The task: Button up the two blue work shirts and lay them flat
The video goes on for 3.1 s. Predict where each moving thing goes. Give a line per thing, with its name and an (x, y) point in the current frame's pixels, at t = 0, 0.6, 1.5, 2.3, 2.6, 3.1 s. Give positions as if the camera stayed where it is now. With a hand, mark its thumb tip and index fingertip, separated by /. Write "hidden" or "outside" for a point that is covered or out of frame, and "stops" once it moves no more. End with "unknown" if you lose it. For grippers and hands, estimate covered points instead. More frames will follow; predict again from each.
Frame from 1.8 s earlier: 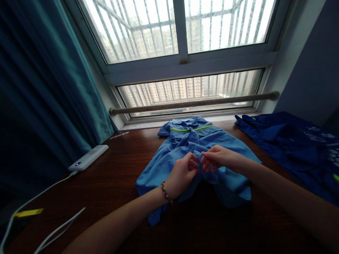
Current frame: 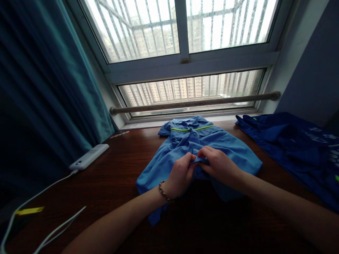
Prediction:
right hand: (203, 162)/(199, 159) (204, 158)/(205, 166) (201, 160)/(199, 161) (201, 159)/(199, 158) (201, 160)/(201, 160) (200, 161)/(198, 161)

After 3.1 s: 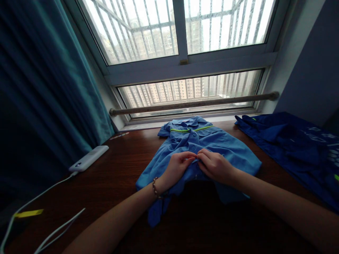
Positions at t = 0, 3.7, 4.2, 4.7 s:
light blue work shirt with a neon stripe: (195, 150) (203, 184) (196, 175) (197, 175)
left hand: (195, 158)/(199, 158) (162, 148)/(161, 149) unknown
right hand: (200, 162)/(198, 161) (218, 139)/(219, 141) (233, 125)/(233, 125) (234, 129)/(237, 126)

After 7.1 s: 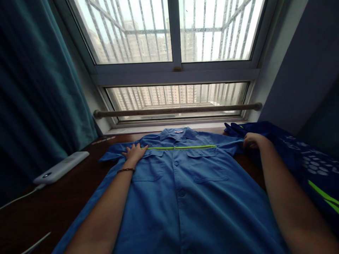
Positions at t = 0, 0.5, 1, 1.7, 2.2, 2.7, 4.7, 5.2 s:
light blue work shirt with a neon stripe: (179, 183) (179, 183) (179, 184) (180, 184) (180, 185) hidden (180, 184) (183, 177)
left hand: (148, 145)/(140, 144) (148, 145)/(141, 145) (148, 145)/(141, 145) (148, 146)/(142, 145) (130, 144)/(127, 144) unknown

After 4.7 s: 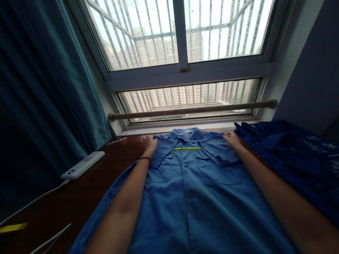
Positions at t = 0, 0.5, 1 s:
light blue work shirt with a neon stripe: (189, 185) (192, 178) (195, 169)

